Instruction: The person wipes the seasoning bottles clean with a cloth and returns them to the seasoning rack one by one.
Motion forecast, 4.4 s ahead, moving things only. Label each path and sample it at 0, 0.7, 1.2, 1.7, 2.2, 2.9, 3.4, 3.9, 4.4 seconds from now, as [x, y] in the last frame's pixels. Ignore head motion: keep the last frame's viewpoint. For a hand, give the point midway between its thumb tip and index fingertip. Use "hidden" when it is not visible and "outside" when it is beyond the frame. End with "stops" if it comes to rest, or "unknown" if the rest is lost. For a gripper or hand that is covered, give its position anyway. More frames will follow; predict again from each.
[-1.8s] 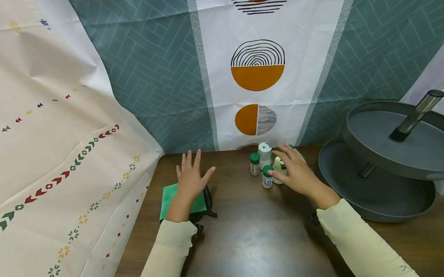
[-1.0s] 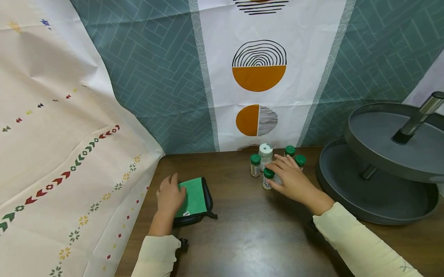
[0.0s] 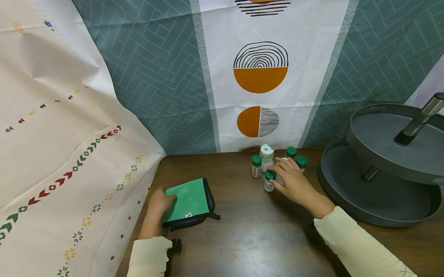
green cloth with black trim: [188, 202] [189, 201] [202, 196] [219, 196] [229, 202] [234, 207] [236, 210] [232, 205] [230, 209]
green-capped seasoning bottle with white label: [269, 181] [267, 184] [267, 188] [258, 202] [255, 208] [257, 215] [259, 216] [264, 204] [264, 198]
left hand: [167, 192] [175, 189] [191, 182] [208, 179] [225, 184] [235, 181] [237, 189] [231, 185] [235, 189]
right hand: [267, 175] [266, 177] [264, 178] [248, 191] [247, 196] [248, 202] [246, 204] [252, 197] [252, 195]

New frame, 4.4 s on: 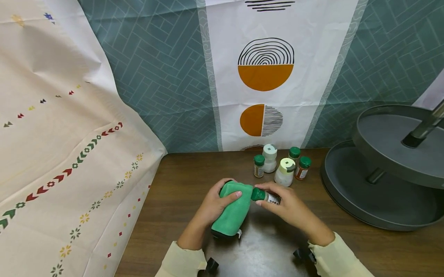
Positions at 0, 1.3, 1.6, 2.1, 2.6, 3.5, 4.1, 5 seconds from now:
green cloth with black trim: [232, 209] [229, 211] [228, 212] [229, 212] [227, 211] [229, 210] [236, 206] [252, 222]
green-capped seasoning bottle with white label: [267, 198] [264, 201] [266, 199] [263, 204] [263, 202] [263, 204] [265, 210] [268, 201]
left hand: [237, 188] [238, 190] [240, 193] [240, 193] [238, 192] [237, 192] [241, 188] [261, 208]
right hand: [255, 195] [251, 201] [253, 198] [249, 204] [251, 201] [249, 203] [254, 192] [264, 182]

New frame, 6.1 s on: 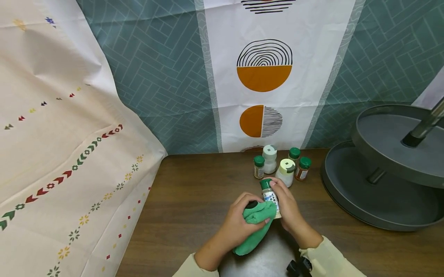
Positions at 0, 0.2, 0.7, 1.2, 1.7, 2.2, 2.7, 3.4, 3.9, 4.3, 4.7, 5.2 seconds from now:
green cloth with black trim: [255, 226] [252, 222] [244, 209] [257, 226] [245, 210] [254, 222] [251, 217] [253, 220] [250, 215] [248, 212] [257, 225] [250, 214]
left hand: [265, 211] [260, 205] [246, 191] [265, 209] [248, 191] [262, 204] [256, 198] [260, 203] [254, 196] [252, 194] [266, 208] [254, 195]
right hand: [266, 181] [264, 181] [257, 187] [268, 182] [258, 187] [269, 182] [261, 186] [269, 182] [261, 186] [260, 187] [272, 182] [261, 186]

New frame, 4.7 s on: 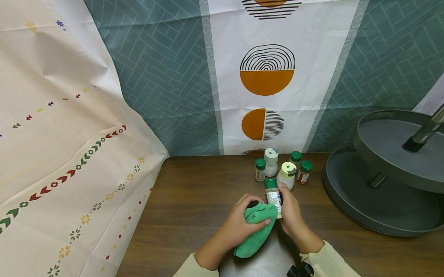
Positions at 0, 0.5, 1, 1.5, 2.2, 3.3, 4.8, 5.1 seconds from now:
green cloth with black trim: [257, 229] [250, 218] [254, 223] [253, 222] [254, 225] [253, 225] [244, 212] [244, 214]
green-capped seasoning bottle with white label: [274, 198] [268, 203] [272, 200] [271, 200] [274, 199] [270, 199] [268, 191] [273, 185]
left hand: [266, 212] [254, 198] [261, 206] [260, 205] [261, 207] [261, 208] [242, 190] [244, 190]
right hand: [272, 186] [261, 190] [269, 186] [269, 187] [272, 184] [268, 186] [270, 180] [276, 176]

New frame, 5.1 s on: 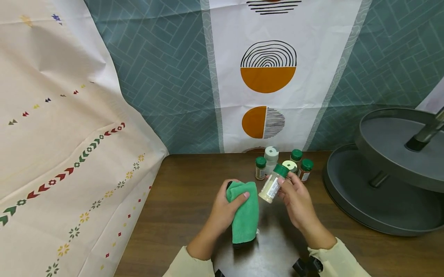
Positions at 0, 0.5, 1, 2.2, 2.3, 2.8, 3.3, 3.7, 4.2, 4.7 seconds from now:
green cloth with black trim: [244, 212] [246, 214] [249, 217] [249, 218] [250, 220] [250, 219] [249, 217] [251, 223] [248, 218] [242, 214]
green-capped seasoning bottle with white label: [273, 184] [274, 182] [276, 181] [276, 182] [276, 182] [274, 184] [274, 184] [273, 183] [274, 183] [283, 180]
left hand: [244, 189] [248, 194] [254, 196] [254, 196] [256, 197] [255, 196] [251, 195] [258, 201] [251, 194] [241, 187]
right hand: [277, 175] [273, 175] [271, 179] [272, 180] [272, 180] [270, 182] [270, 180] [268, 180] [269, 182] [279, 178]

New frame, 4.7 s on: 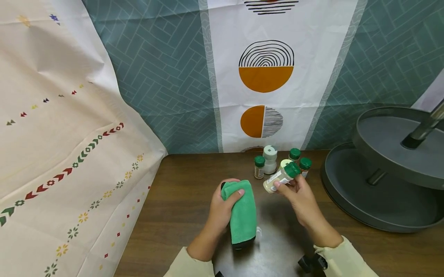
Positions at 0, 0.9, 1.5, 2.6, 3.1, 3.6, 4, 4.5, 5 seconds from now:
green-capped seasoning bottle with white label: [282, 178] [322, 167] [340, 168] [346, 179] stops
left hand: [240, 186] [237, 194] [238, 196] [239, 197] unknown
right hand: [277, 176] [316, 166] [334, 169] [346, 179] [355, 173] [325, 176] [302, 174] [291, 173] [285, 172]

